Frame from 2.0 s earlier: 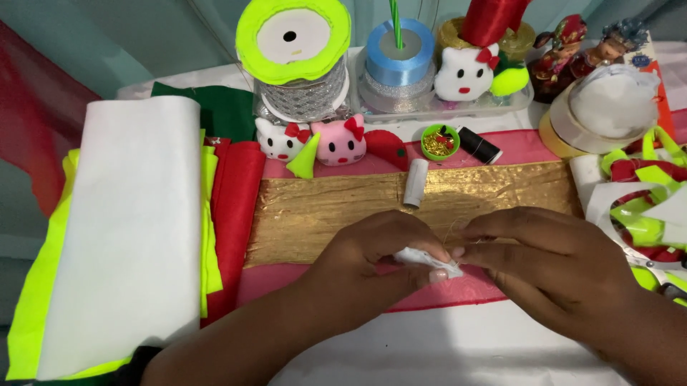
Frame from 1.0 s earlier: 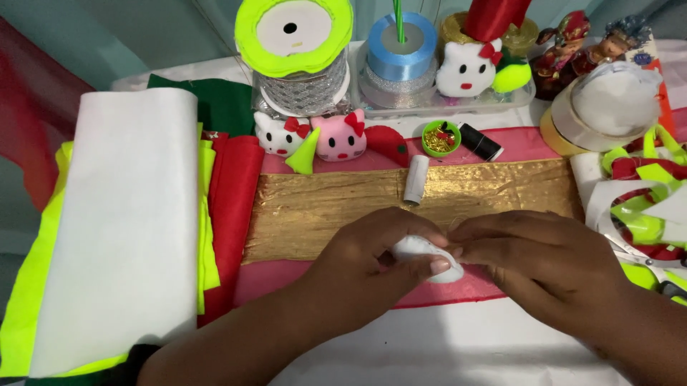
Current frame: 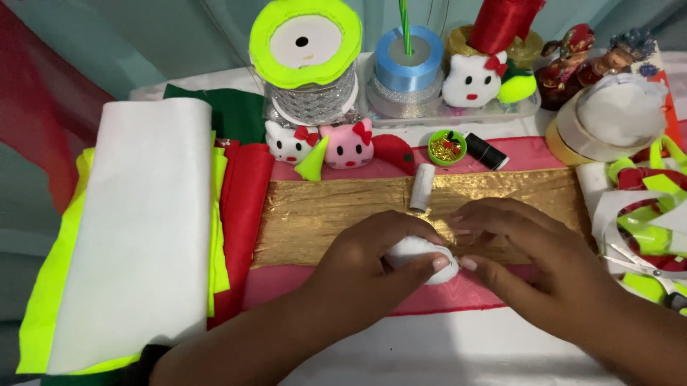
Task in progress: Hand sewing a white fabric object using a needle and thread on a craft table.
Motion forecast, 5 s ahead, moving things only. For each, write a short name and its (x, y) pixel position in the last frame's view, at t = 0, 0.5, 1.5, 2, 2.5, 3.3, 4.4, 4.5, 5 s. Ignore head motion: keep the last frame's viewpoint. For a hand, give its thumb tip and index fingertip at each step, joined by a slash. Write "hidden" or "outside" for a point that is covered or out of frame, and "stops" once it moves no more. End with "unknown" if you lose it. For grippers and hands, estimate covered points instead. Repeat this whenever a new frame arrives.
round white felt piece: (423, 258) (417, 256) (416, 253) (414, 241) (411, 245) (416, 246) (422, 248) (423, 249) (413, 241)
left hand: (440, 262)/(441, 245) (438, 256)/(435, 243) (432, 252)/(427, 242) (430, 250)/(433, 231) (427, 245)/(429, 237) (430, 250)/(431, 238) (432, 253)/(433, 242) (432, 254)/(434, 242) (423, 243)/(428, 232)
right hand: (470, 264)/(458, 226) (463, 284)/(445, 269) unknown

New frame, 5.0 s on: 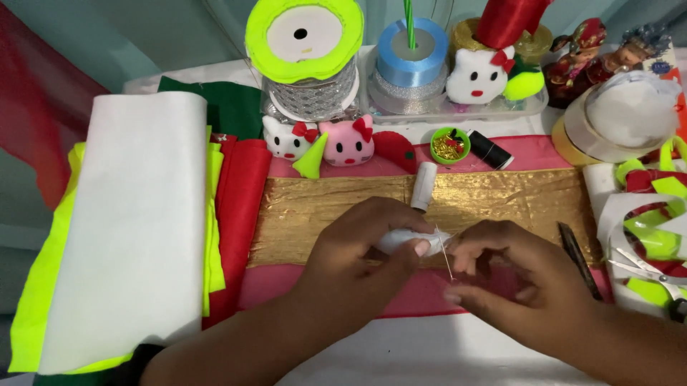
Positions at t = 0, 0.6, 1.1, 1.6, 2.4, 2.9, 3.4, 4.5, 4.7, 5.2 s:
round white felt piece: (414, 242) (430, 265) (423, 259) (427, 262) (424, 259) (430, 277) (432, 281) (431, 265) stops
sewing needle with white thread: (445, 257) (457, 236) (536, 179) (502, 209) (451, 253) (486, 215) (486, 195) (464, 272) stops
left hand: (425, 245)/(430, 233) (440, 270)/(450, 259) (434, 263)/(442, 255) (436, 267)/(445, 260) (436, 257)/(436, 255) (443, 271)/(454, 263) (445, 276)/(455, 270) (439, 266)/(451, 261) stops
right hand: (450, 292)/(456, 264) (480, 255)/(460, 232) (516, 183)/(519, 194) (562, 190)/(560, 193) (467, 261)/(451, 249) (505, 200)/(497, 203) (508, 172)/(497, 175) (492, 273)/(465, 258) (503, 259)/(466, 251) (493, 259)/(466, 255)

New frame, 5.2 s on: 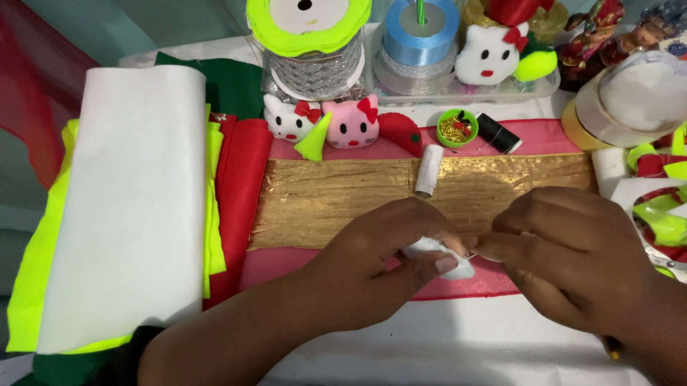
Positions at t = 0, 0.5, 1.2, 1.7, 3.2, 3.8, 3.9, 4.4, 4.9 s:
round white felt piece: (440, 256) (441, 258) (441, 259) (441, 259) (432, 254) (424, 254) (425, 254) (435, 247) (419, 239)
sewing needle with white thread: (472, 256) (472, 256) (473, 259) (471, 259) (457, 246) hidden hidden hidden hidden
left hand: (450, 256)/(462, 253) (451, 259)/(463, 255) (451, 259)/(463, 258) (450, 258)/(463, 256) (443, 252)/(449, 238) (442, 240)/(442, 240) (443, 239)/(444, 240) (435, 244)/(439, 217) (419, 234)/(438, 214)
right hand: (503, 247)/(475, 243) (503, 252)/(472, 244) (503, 254)/(473, 245) (498, 255)/(470, 244) (476, 252)/(456, 235) (457, 267)/(442, 250) (457, 265)/(442, 249) (565, 150)/(562, 162) (655, 120)/(614, 162)

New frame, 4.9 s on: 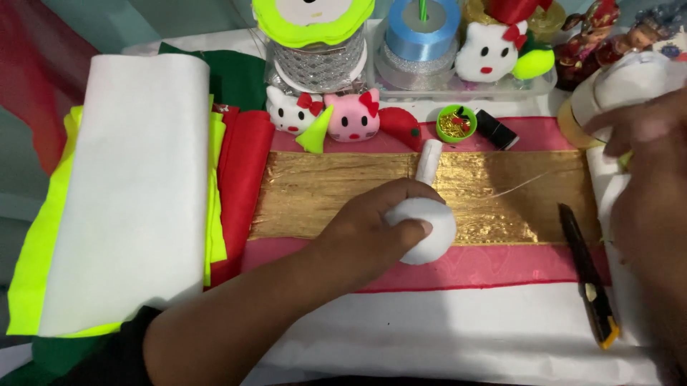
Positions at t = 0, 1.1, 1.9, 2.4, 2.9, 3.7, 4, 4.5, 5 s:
round white felt piece: (420, 231) (417, 199) (432, 219) (443, 240) stops
sewing needle with white thread: hidden (508, 236) (495, 212) (478, 238) stops
left hand: (420, 225)/(438, 206) (417, 211)/(430, 196) (440, 227)/(447, 208) (447, 242)/(465, 239) (448, 241)/(466, 241) (450, 246)/(468, 243) stops
right hand: (648, 118)/(608, 158) (525, 234)/(527, 243) (520, 210)/(510, 218) (514, 228)/(489, 224) (515, 233)/(486, 230) stops

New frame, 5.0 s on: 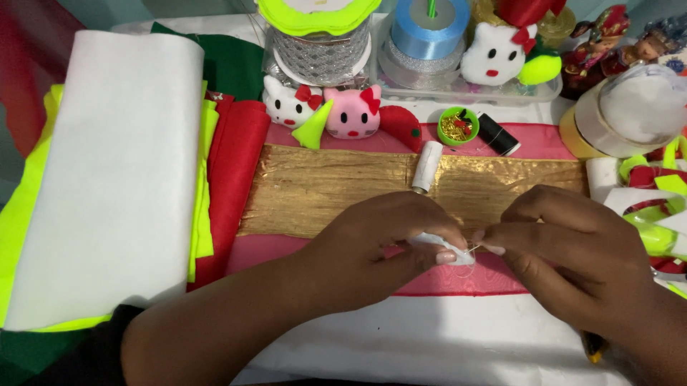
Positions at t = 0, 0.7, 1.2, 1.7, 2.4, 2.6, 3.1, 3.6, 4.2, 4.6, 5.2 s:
round white felt piece: (441, 249) (437, 249) (427, 250) (426, 250) (423, 247) (422, 246) (421, 240) (421, 239) (428, 248) (422, 253) (429, 262)
sewing needle with white thread: (474, 248) (471, 251) (467, 245) (464, 249) (458, 238) (460, 222) (452, 241) (449, 253) (448, 260) (476, 214) (513, 155)
left hand: (448, 251)/(466, 246) (453, 259)/(463, 240) (446, 243)/(454, 242) (445, 245)/(451, 247) (443, 242)/(450, 239) (440, 240)/(449, 233) (439, 234)/(442, 228) (439, 234)/(435, 237) (436, 243)/(448, 237) (418, 238)/(434, 244) (438, 279)/(443, 252)
right hand: (515, 239)/(480, 236) (497, 250)/(471, 246) (498, 240)/(468, 236) (497, 241)/(465, 239) (479, 249)/(465, 223) (481, 240)/(470, 209) (490, 235)/(484, 188) (472, 271)/(454, 226) (471, 259)/(450, 258) (531, 221)/(524, 221) (526, 167)/(509, 150)

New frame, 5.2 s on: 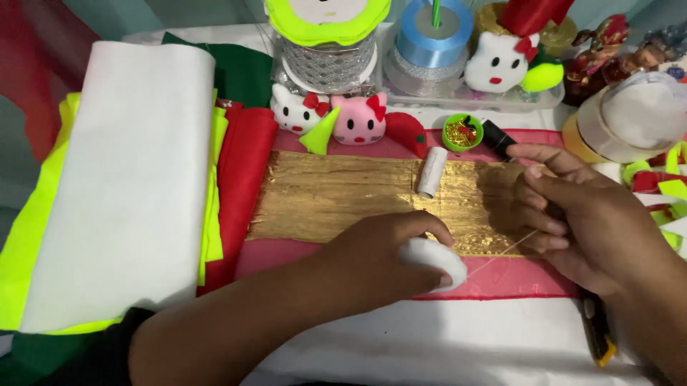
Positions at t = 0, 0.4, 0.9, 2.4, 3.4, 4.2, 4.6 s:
round white felt piece: (434, 264) (425, 233) (413, 227) (407, 216) (431, 255) (410, 230) (421, 222)
sewing needle with white thread: (515, 160) (465, 253) (616, 127) hidden (472, 258) (530, 262) (521, 252)
left hand: (443, 280)/(447, 254) (432, 235)/(442, 222) (430, 234)/(432, 200) (431, 215)/(415, 200) (455, 251)/(454, 245) (432, 218)/(427, 214) (442, 220)/(439, 210)
right hand: (528, 171)/(511, 154) (477, 272)/(460, 272) (608, 158)/(600, 112) (628, 194)/(620, 185) (471, 268)/(470, 271) (567, 270)/(541, 254) (547, 242)/(538, 212)

